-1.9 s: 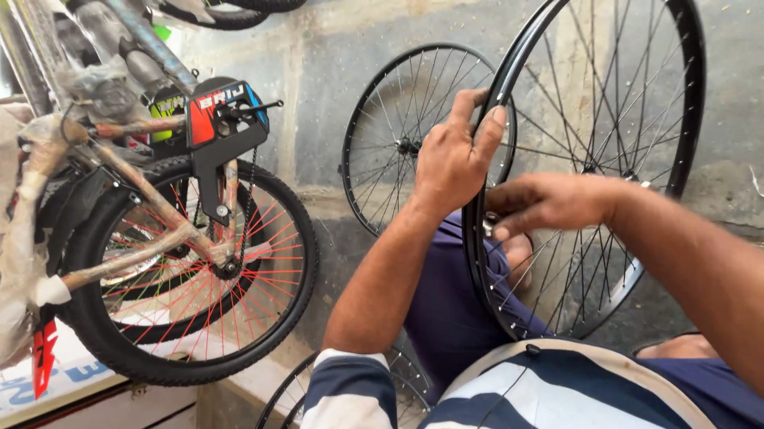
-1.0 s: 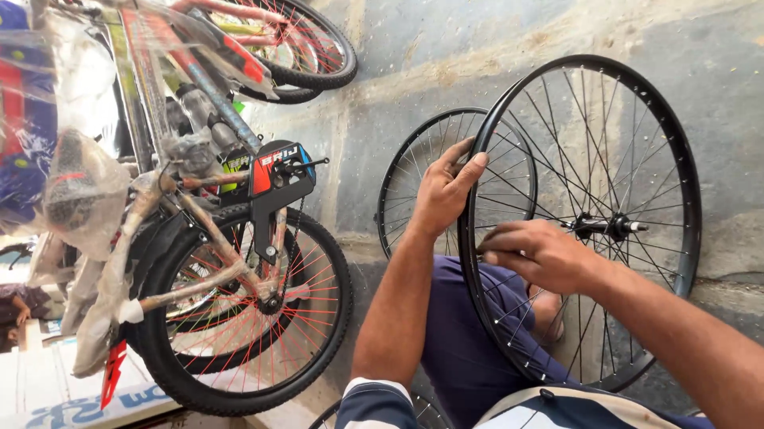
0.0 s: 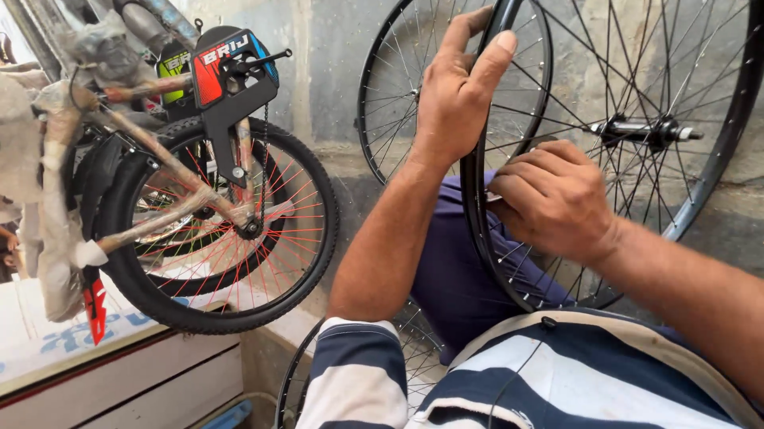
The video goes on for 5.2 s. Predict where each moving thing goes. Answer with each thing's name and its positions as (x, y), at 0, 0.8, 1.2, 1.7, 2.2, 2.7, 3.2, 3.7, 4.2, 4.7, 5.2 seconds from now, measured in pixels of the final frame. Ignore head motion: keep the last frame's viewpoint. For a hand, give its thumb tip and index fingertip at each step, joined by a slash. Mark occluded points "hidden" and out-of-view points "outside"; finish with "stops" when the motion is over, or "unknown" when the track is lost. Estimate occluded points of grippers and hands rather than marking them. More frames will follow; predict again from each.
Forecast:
small round metal spoke wrench: (493, 197) (486, 185) (489, 190) (490, 194) (493, 181) (482, 180) (513, 160) (512, 163) (512, 167) (477, 171) (480, 175)
left hand: (506, 35)/(493, 8) (497, 42)/(486, 16) (503, 43)/(492, 13) (504, 35)/(494, 10) (504, 26)/outside (491, 34)/(479, 13) (470, 31)/(470, 15) (468, 30)/outside (452, 18)/(479, 28) (475, 9)/(488, 38) (485, 9)/(494, 40)
right hand: (481, 186)/(486, 162) (496, 193)/(491, 175) (499, 197)/(483, 170) (485, 210)/(482, 179) (494, 208)/(486, 170) (481, 200)/(478, 168) (514, 183)/(513, 159) (516, 186)/(516, 164) (512, 196)/(515, 171) (474, 181)/(465, 168) (492, 202)/(485, 174)

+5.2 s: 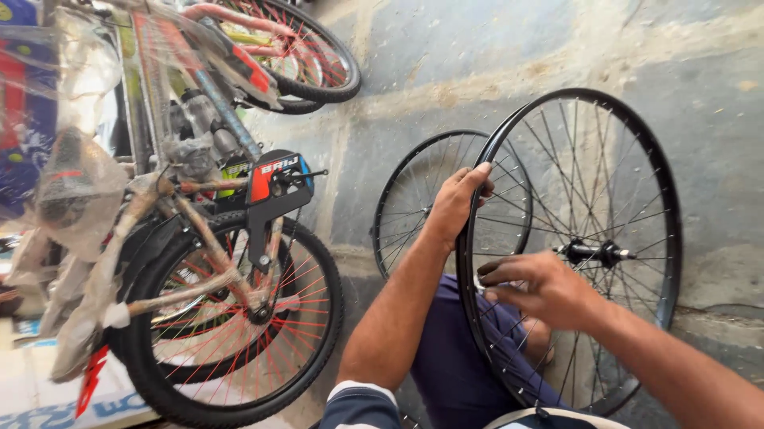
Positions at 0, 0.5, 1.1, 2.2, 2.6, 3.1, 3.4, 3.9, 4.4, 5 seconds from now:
black spoked bicycle wheel: (579, 250) (581, 249) (582, 246) (596, 261) stops
small round metal spoke wrench: (481, 281) (489, 281) (500, 281) (491, 290) (488, 292) (494, 304) (495, 310) (498, 303) (519, 302) (503, 305)
left hand: (483, 168)/(489, 187) (490, 161)/(495, 176) (504, 166)/(508, 181) (470, 161)/(512, 180) (488, 169)/(502, 172) (502, 175)/(507, 170) (502, 181)/(506, 177) (509, 171)/(511, 152) (501, 177)/(512, 176) (495, 184)/(502, 171)
right hand: (491, 304)/(485, 281) (487, 294)/(484, 272) (497, 300)/(487, 273) (494, 304)/(493, 294) (498, 324)/(496, 305) (491, 309)/(488, 286) (502, 311)/(493, 290) (494, 317)/(496, 289) (530, 330)/(521, 313) (490, 317)/(491, 304)

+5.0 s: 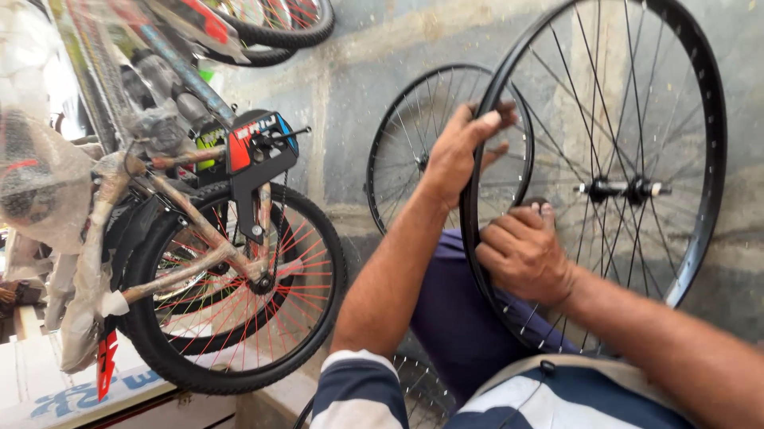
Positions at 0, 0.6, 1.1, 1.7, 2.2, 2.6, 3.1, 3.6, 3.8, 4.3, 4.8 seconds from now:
small round metal spoke wrench: (503, 251) (487, 255) (489, 257) (485, 255) (496, 230) (482, 239) (486, 238) (489, 253) (491, 250) (496, 237) (497, 294)
left hand: (488, 119)/(495, 104) (482, 119)/(489, 90) (482, 111)/(491, 86) (494, 111)/(492, 71) (487, 106)/(502, 101) (485, 106)/(500, 98) (492, 110)/(503, 112) (489, 126)/(502, 145) (493, 117)/(500, 144) (485, 115)/(499, 109) (484, 112)/(497, 112)
right hand: (490, 264)/(490, 251) (483, 258)/(479, 234) (496, 261)/(481, 235) (496, 262)/(494, 252) (507, 247)/(504, 229) (491, 231)/(491, 226) (485, 265)/(470, 245) (501, 252)/(497, 233) (499, 258)/(489, 238) (493, 232)/(489, 228) (505, 300)/(496, 286)

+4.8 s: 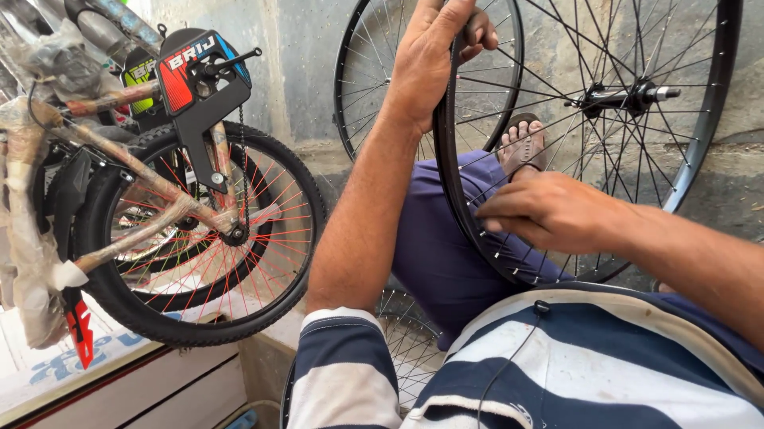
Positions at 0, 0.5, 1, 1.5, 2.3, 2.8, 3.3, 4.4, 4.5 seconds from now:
black spoked bicycle wheel: (603, 99) (604, 98) (603, 95) (606, 95) (612, 100) (602, 99) (603, 96) (586, 83) (593, 90)
small round metal spoke wrench: (482, 223) (486, 223) (490, 223) (489, 222) (493, 223) (491, 174) (469, 164) (570, 164) (557, 173)
left hand: outside outside outside outside outside outside/(468, 38) outside/(475, 36) outside outside
right hand: (492, 229)/(482, 214) (496, 240)/(491, 231) (506, 245)/(484, 220) (503, 213)/(484, 194) (504, 237)/(503, 226) (498, 198)/(497, 172) (474, 163)/(459, 149) (548, 167)/(543, 137) (537, 166)/(532, 135)

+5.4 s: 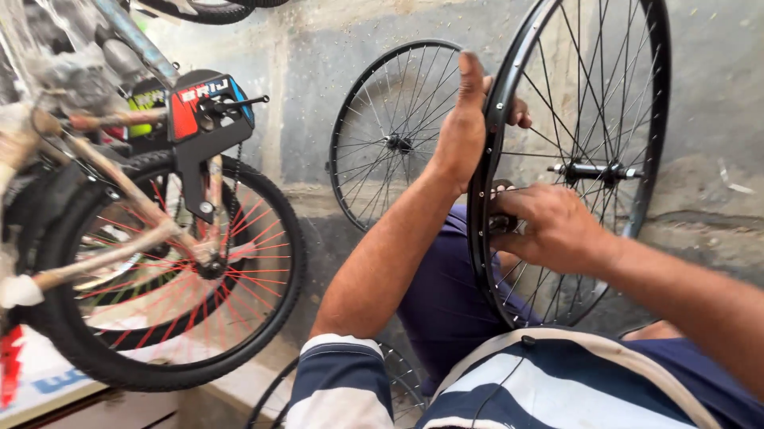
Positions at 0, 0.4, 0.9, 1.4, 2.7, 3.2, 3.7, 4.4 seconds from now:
small round metal spoke wrench: (504, 223) (482, 218) (456, 222) (470, 244) (472, 175) (465, 181) (476, 186) (481, 198)
left hand: (460, 72)/(511, 117) (484, 85)/(487, 69) (435, 64)/(483, 78) (443, 64)/(473, 103) (476, 75)/(486, 94) (482, 78)/(488, 93) (482, 81)/(490, 98) (474, 117)/(488, 103)
right hand: (497, 245)/(495, 217) (491, 230)/(486, 211) (463, 243)/(452, 213) (475, 251)/(465, 237) (477, 189)/(472, 163) (471, 206)/(466, 186) (469, 187)/(474, 166) (471, 211)/(472, 170)

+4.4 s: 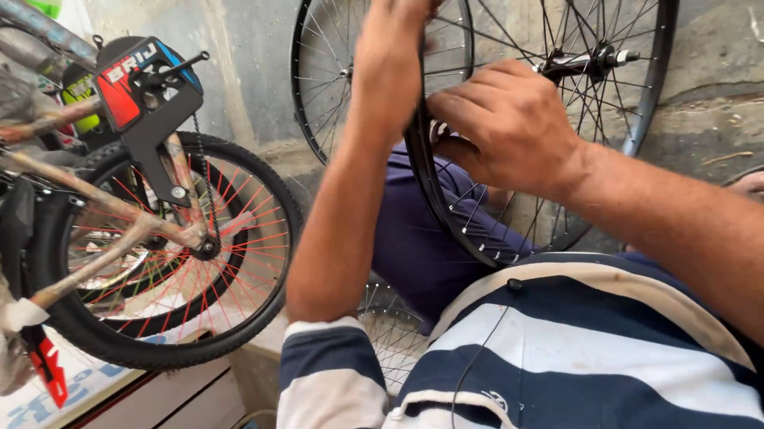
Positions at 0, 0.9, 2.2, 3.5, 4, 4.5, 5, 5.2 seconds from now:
black spoked bicycle wheel: (567, 66) (537, 78) (525, 78) (537, 66) (551, 72) (559, 77) (555, 68) (548, 71)
small round metal spoke wrench: (439, 129) (506, 102) (423, 190) hidden (447, 62) (428, 80) (424, 85) (440, 64)
left hand: (417, 18)/outside (402, 108)/(352, 45) (376, 34)/outside outside (409, 53)/(389, 39) (414, 87)/(393, 73) outside outside
right hand: (432, 146)/(421, 94) (505, 131)/(516, 77) (433, 199)/(428, 178) (409, 127)/(408, 107) (454, 88)/(449, 63) (422, 113)/(419, 83) (430, 97)/(419, 75) (448, 75)/(438, 55)

